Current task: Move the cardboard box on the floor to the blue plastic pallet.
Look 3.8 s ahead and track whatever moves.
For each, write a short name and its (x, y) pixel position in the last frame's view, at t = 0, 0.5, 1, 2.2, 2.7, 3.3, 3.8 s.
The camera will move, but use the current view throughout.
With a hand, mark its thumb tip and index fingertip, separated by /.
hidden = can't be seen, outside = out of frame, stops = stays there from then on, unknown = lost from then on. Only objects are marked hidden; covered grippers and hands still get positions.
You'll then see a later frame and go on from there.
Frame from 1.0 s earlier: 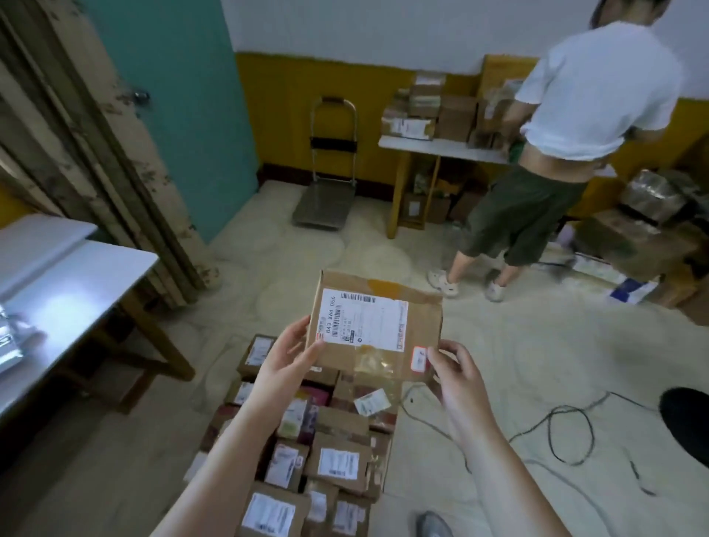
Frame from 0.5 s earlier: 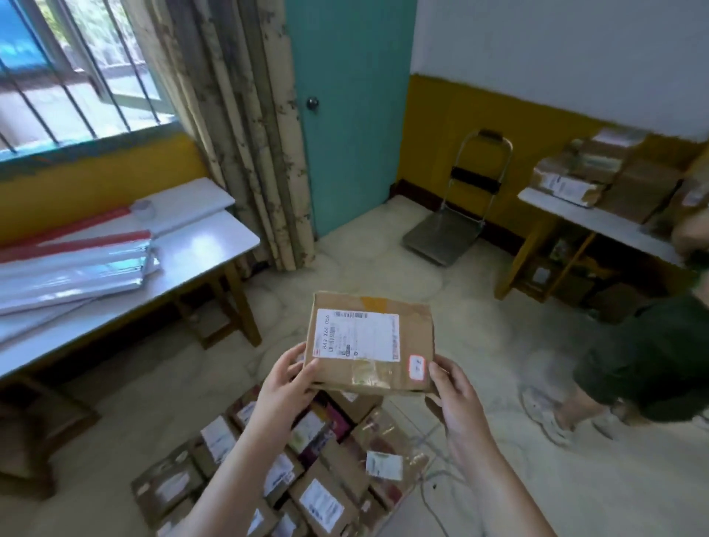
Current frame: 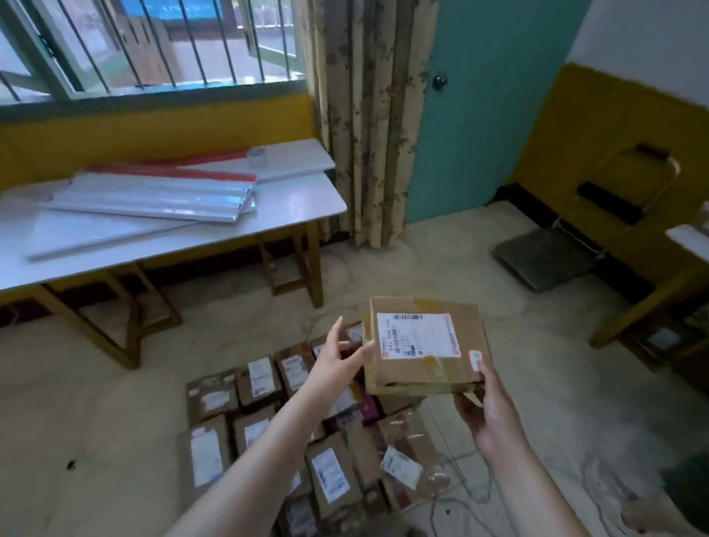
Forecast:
taped cardboard box with white shipping label and small red-edged sticker: (427, 344) (438, 375) (394, 434) (375, 438) stops
left hand: (375, 336)/(346, 312) (421, 388)/(407, 379) (387, 455)/(382, 447) (314, 513)/(304, 516) outside outside (196, 495)/(173, 488)
right hand: (473, 361)/(462, 362) (445, 346)/(447, 351) (404, 430)/(406, 421) (326, 475)/(316, 446) (302, 481)/(295, 460) outside/(226, 529) (267, 442)/(288, 416)

